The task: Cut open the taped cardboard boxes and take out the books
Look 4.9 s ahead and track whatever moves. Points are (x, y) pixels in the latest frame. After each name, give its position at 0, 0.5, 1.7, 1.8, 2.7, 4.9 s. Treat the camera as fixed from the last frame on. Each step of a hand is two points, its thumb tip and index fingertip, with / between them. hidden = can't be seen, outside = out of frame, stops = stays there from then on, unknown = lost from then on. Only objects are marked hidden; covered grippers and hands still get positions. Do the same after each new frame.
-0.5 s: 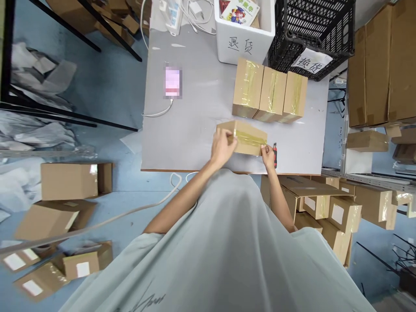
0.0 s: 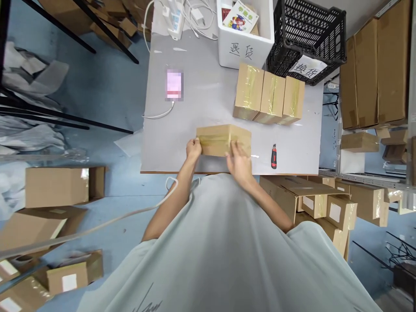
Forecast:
taped cardboard box: (223, 140) (214, 143) (234, 146) (232, 146) (230, 144) (234, 144)
red and black utility knife: (274, 157) (274, 157) (274, 157) (274, 157) (274, 152) (274, 146)
left hand: (197, 138)/(201, 140) (194, 142)/(196, 147) (213, 146)/(212, 143) (214, 146)/(212, 143) (226, 138)/(209, 130) (224, 141)/(205, 126)
right hand: (225, 153)/(229, 141) (199, 163)/(202, 149) (257, 152)/(256, 151) (259, 152)/(257, 151) (272, 155)/(271, 153) (272, 146)/(270, 145)

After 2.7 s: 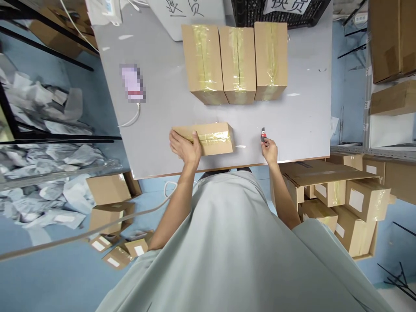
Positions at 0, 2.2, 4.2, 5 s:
red and black utility knife: (264, 138) (257, 132) hidden (248, 136)
left hand: (194, 133)/(173, 128) (189, 138)/(166, 124) (185, 149)/(182, 128) (199, 130)/(179, 121)
right hand: (262, 143)/(262, 140) (253, 132)/(253, 131) unknown

